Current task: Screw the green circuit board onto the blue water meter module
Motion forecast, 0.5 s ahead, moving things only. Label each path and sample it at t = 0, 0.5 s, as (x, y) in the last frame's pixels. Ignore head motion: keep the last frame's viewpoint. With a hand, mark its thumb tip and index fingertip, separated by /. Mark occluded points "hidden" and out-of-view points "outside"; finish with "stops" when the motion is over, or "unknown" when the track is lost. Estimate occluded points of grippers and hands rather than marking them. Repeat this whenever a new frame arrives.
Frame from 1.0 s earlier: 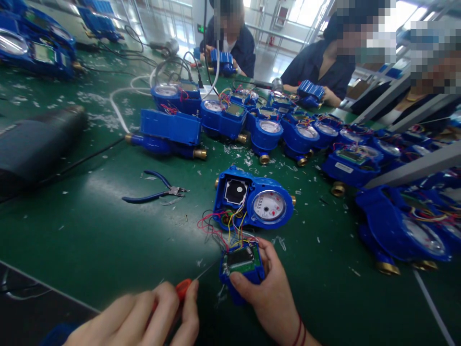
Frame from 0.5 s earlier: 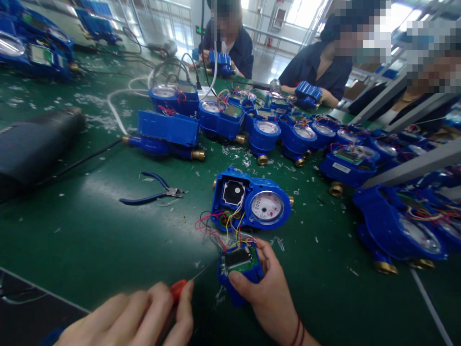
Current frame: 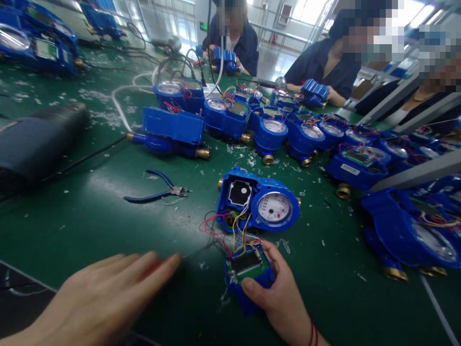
orange-handled screwdriver: (171, 261) (157, 255)
left hand: (146, 273)/(177, 260) (214, 269)/(226, 266)
right hand: (245, 279)/(254, 243) (243, 304)/(254, 246)

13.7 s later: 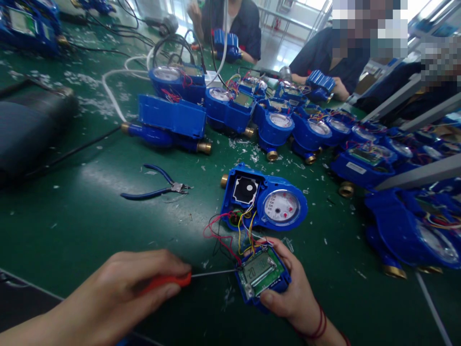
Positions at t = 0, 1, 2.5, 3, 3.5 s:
right hand: (259, 298)/(260, 244) (257, 298)/(261, 243) (272, 289)/(264, 240) (253, 296)/(263, 244) (255, 286)/(264, 242)

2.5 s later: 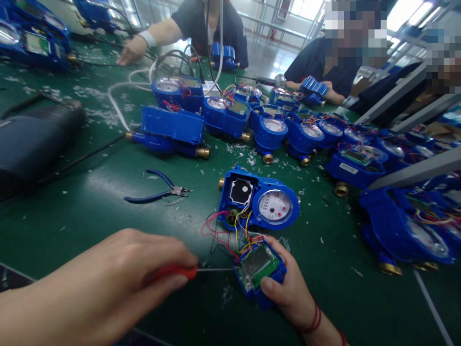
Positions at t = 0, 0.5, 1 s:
right hand: (265, 282)/(259, 239) (248, 291)/(259, 243) (250, 281)/(259, 240)

